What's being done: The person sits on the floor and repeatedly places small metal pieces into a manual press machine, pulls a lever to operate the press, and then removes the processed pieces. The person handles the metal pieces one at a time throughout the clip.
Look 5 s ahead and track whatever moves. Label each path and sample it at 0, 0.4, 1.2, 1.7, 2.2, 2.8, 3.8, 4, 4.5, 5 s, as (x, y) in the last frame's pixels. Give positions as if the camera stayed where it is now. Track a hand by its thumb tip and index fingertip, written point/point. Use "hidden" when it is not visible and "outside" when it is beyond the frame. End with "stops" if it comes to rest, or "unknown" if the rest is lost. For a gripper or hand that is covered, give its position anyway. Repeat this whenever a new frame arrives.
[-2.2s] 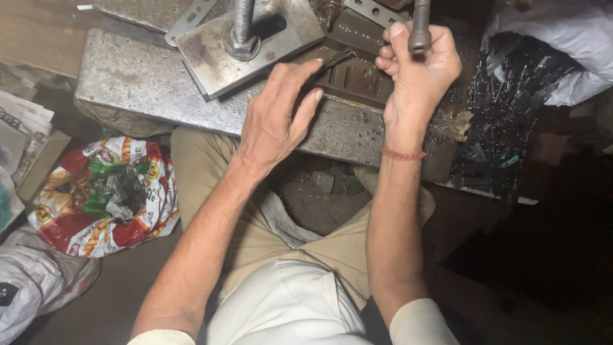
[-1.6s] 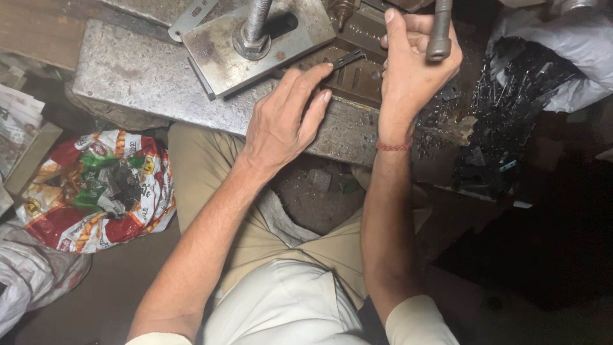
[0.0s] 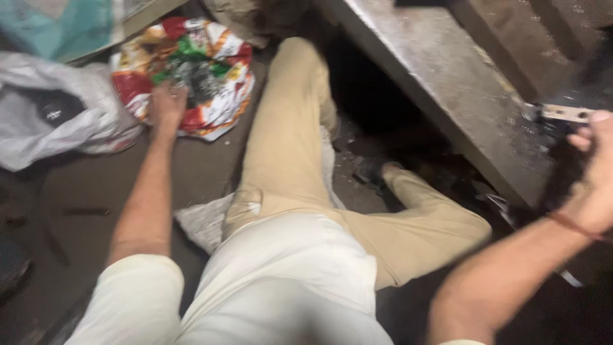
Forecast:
small perforated metal strip: (567, 114) (442, 153) outside outside hidden hidden outside outside hidden hidden
left hand: (186, 84)/(171, 75) (417, 145)/(430, 130) (526, 49)/(547, 12) (518, 33)/(531, 8) (503, 36)/(513, 15) (508, 25)/(519, 4) (533, 37)/outside (529, 37)/outside (530, 31)/outside (510, 54)/(550, 22)
right hand: (595, 124)/outside (453, 170)/(464, 173) outside outside outside outside outside outside outside (583, 59)/(592, 72)

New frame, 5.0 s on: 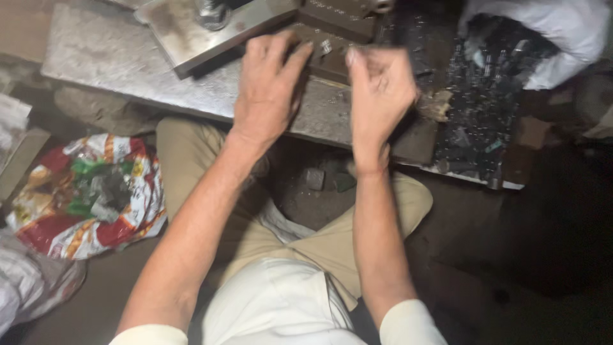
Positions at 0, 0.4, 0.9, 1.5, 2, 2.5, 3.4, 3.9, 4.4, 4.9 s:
small perforated metal strip: hidden hidden hidden (373, 139) (323, 172) (389, 23) (366, 30) (338, 49) (311, 84) outside
left hand: (304, 79)/(309, 48) (275, 128)/(279, 117) (83, 196)/(78, 193) (226, 175)/(216, 143) (320, 172)/(325, 151) (281, 73)/(275, 54) (271, 71)/(268, 58) (279, 76)/(270, 56) (290, 90)/(288, 64) (284, 81)/(276, 56)
right hand: (355, 55)/(367, 61) (414, 111)/(419, 107) (394, 100)/(397, 99) (371, 167)/(381, 165) (328, 190)/(328, 176) (384, 46)/(396, 17) (376, 52)/(377, 45) (358, 64)/(354, 48) (333, 92)/(340, 77) outside/(372, 4)

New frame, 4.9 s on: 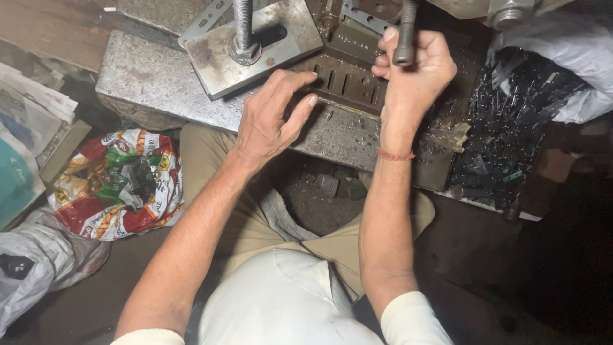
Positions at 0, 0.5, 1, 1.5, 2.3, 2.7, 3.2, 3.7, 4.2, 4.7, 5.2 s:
small perforated metal strip: (365, 18) (357, 15) hidden hidden hidden hidden hidden hidden (318, 79) hidden hidden
small perforated metal strip: hidden hidden hidden hidden (439, 108) (362, 169) (289, 182) (415, 68) (404, 85) (359, 75) (374, 25)
left hand: (314, 99)/(310, 76) (313, 96)/(309, 73) (316, 103)/(320, 79) (316, 105)/(323, 95) (303, 155)/(321, 138) (129, 202)/(119, 190) (294, 183)/(298, 162) (307, 104)/(300, 72) (299, 103)/(293, 74) (324, 106)/(317, 65) (310, 88)/(304, 61)
right hand: (390, 28)/(399, 35) (375, 19)/(386, 31) (429, 105)/(439, 112) (414, 113)/(423, 112) (440, 125)/(441, 124) (360, 177)/(363, 170) (306, 202)/(312, 188) (409, 91)/(420, 70) (395, 83)/(402, 71) (377, 94)/(384, 89) (376, 34)/(383, 28)

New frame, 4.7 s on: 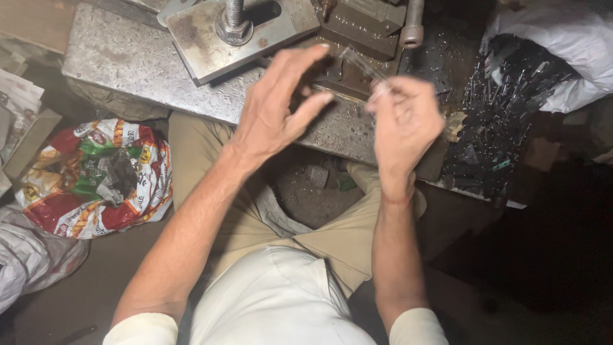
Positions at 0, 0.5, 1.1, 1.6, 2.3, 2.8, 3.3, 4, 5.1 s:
small perforated metal strip: (362, 65) (380, 9) (351, 86) (374, 5) outside hidden hidden hidden hidden
small perforated metal strip: hidden hidden hidden hidden hidden hidden hidden (430, 93) (388, 69)
left hand: (326, 101)/(319, 56) (310, 80)/(305, 50) (337, 89)/(338, 68) (322, 78)/(321, 45) (314, 74)/(310, 42) (326, 89)/(320, 60) (305, 121)/(310, 110) (107, 190)/(88, 196) (303, 93)/(298, 68)
right hand: (381, 87)/(389, 81) (381, 19)/(389, 13) (370, 91)/(383, 79) (400, 16)/(408, 25) outside/(376, 0) (359, 37)/(371, 41) (404, 116)/(421, 109) (431, 115)/(435, 117) (400, 90)/(395, 78)

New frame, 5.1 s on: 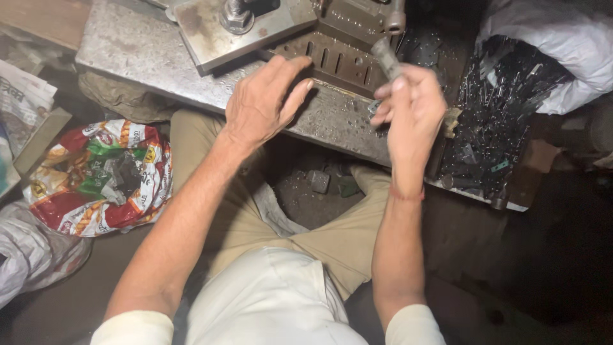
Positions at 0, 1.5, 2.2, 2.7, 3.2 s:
small perforated metal strip: (388, 60) outside hidden hidden hidden
left hand: (309, 82)/(305, 58) (322, 69)/(319, 34) (315, 59)/(312, 29) (320, 77)/(321, 61) (299, 107)/(307, 90)
right hand: (399, 79)/(395, 69) (392, 7)/(400, 16) outside (400, 113)/(404, 115) (438, 94)/(459, 85)

